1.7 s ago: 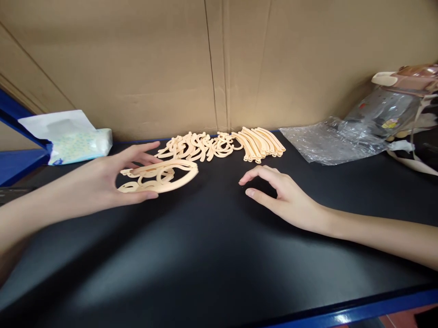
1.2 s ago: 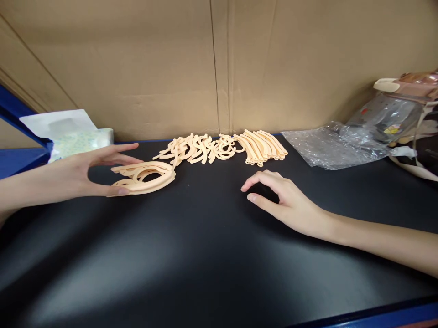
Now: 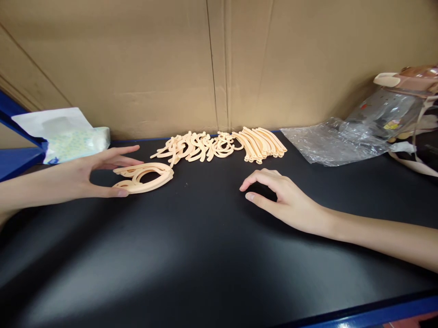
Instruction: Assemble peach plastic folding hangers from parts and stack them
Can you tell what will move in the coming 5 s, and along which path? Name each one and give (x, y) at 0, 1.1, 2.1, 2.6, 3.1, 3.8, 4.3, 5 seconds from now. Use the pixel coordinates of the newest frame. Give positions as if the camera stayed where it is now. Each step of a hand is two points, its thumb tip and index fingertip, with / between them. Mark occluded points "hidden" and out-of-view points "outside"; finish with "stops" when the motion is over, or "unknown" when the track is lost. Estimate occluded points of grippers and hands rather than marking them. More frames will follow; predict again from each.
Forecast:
folded peach plastic hanger: (144, 178) (143, 178) (144, 178) (135, 178) stops

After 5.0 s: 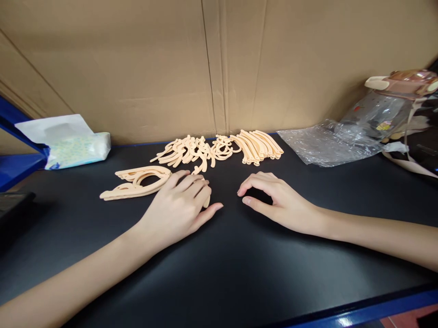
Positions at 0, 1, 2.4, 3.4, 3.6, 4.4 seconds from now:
flat notched peach hanger arm: hidden (240, 224) (235, 242) stops
flat notched peach hanger arm: (203, 162) (216, 167) (211, 205) (201, 220) stops
small bunch of notched peach hanger arms: hidden (222, 180) (219, 185) (214, 183) (215, 181) (202, 153)
left hand: (219, 202)/(209, 193) (213, 197)/(214, 176) (207, 206)/(208, 207) (219, 206)/(219, 195) (222, 210)/(221, 195) (206, 187)/(206, 174)
right hand: (244, 199)/(242, 199) (239, 214)/(227, 200) (223, 183)/(213, 182) (217, 174)/(222, 189) (220, 173)/(218, 175) (207, 140)/(207, 144)

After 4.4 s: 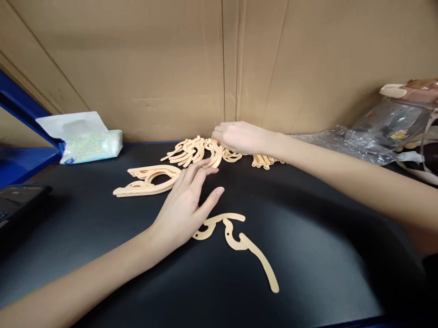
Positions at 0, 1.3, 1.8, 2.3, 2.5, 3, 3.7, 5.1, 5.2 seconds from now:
peach plastic hanger hook: hidden hidden hidden (230, 147) (228, 145) (234, 139) (238, 203) (241, 204) (242, 204)
left hand: (221, 188)/(220, 175) (223, 192)/(222, 179) (224, 193)/(223, 182) (224, 193)/(223, 183) (224, 193)/(224, 183) (226, 193)/(225, 182) (225, 187)/(228, 176) (226, 193)/(227, 196) (226, 193)/(227, 196)
right hand: (220, 141)/(220, 145) (215, 138)/(209, 140) (232, 146)/(235, 143) (233, 145)/(233, 146) (229, 143)/(230, 143) (238, 140)/(240, 141) (248, 206)/(250, 209) (263, 161)/(262, 160) (273, 141)/(272, 140)

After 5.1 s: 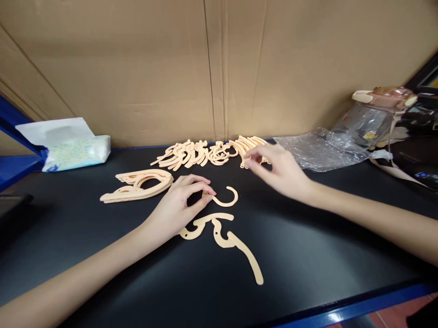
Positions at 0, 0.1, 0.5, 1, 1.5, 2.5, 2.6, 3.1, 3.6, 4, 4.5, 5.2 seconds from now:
peach plastic hanger hook: (228, 204) (228, 204) (228, 205) (227, 204) (228, 206) (232, 217) (232, 216) (230, 217) (229, 218) (229, 218) (231, 221) (232, 214)
curved grooved peach hanger bar: hidden hidden hidden (265, 148) (246, 147) (222, 188) stops
curved grooved peach hanger bar: hidden hidden hidden (269, 147) (249, 143) (222, 183) stops
left hand: (213, 194)/(215, 197) (212, 195)/(214, 198) (212, 194)/(215, 197) (211, 194)/(214, 198) (216, 202)/(219, 205) (218, 211)/(222, 218) (218, 211)/(221, 218) (207, 191)/(211, 193) (208, 192)/(214, 187) (209, 191)/(213, 188) (208, 188)/(212, 188) (216, 209)/(221, 206)
right hand: (246, 163)/(246, 162) (257, 144)/(256, 143) (263, 143)/(264, 138) (264, 144)/(263, 140) (249, 146)/(249, 141) (225, 187)/(222, 185) (224, 186)/(223, 185) (224, 180)/(221, 173) (242, 205)/(240, 204) (246, 212)/(238, 210) (245, 225)/(241, 219) (246, 210)/(242, 212)

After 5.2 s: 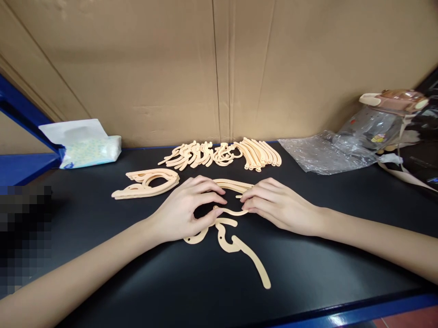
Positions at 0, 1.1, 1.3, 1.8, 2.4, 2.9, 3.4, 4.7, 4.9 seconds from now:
peach plastic hanger hook: (237, 213) (254, 187) (253, 185) (254, 168) (255, 174) (253, 183) (258, 175) (251, 176) (248, 180)
curved grooved peach hanger bar: (229, 187) (229, 187) (229, 187) (234, 186) (232, 187) (232, 194) (240, 201) (207, 196) (209, 196)
left hand: (221, 208)/(226, 205) (243, 208)/(235, 215) (239, 202)/(236, 219) (212, 188)/(211, 195) (213, 191)/(210, 188) (215, 191)/(212, 189) (217, 188)/(217, 190) (223, 209)/(225, 210) (226, 211)/(227, 212)
right hand: (250, 210)/(246, 212) (250, 210)/(239, 204) (248, 212)/(244, 206) (258, 188)/(251, 185) (257, 196)/(250, 193) (256, 209)/(248, 208) (258, 196)/(251, 193) (252, 201)/(241, 199) (249, 205)/(239, 203)

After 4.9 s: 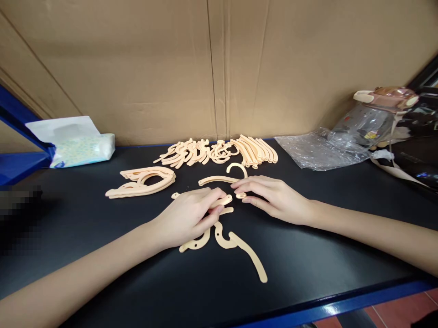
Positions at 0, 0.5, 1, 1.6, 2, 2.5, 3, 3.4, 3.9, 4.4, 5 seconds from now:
peach plastic hanger hook: (244, 177) (240, 181) (243, 183) (244, 182) (243, 181) (243, 184) (234, 178) (223, 187) (237, 185) (242, 182) (242, 182)
curved grooved peach hanger bar: (204, 193) (213, 196) (214, 196) (211, 196) (213, 195) (212, 196) (211, 196) (211, 196) (212, 196) (210, 196) (207, 197)
left hand: (221, 208)/(223, 209) (224, 204)/(228, 208) (226, 206)/(231, 207) (227, 207)/(232, 204) (227, 206)/(231, 205) (227, 205)/(230, 207) (226, 204)/(228, 203) (228, 205)/(229, 206) (227, 205)/(230, 206) (230, 210)/(236, 202) (228, 205)/(233, 198)
right hand: (244, 201)/(235, 199) (243, 207)/(238, 203) (244, 209)/(239, 207) (245, 204)/(232, 201) (245, 205)/(235, 196) (245, 205)/(226, 190) (241, 199)/(238, 197) (238, 204)/(237, 200) (240, 208)/(238, 203) (242, 201)/(243, 207) (242, 205)/(239, 208)

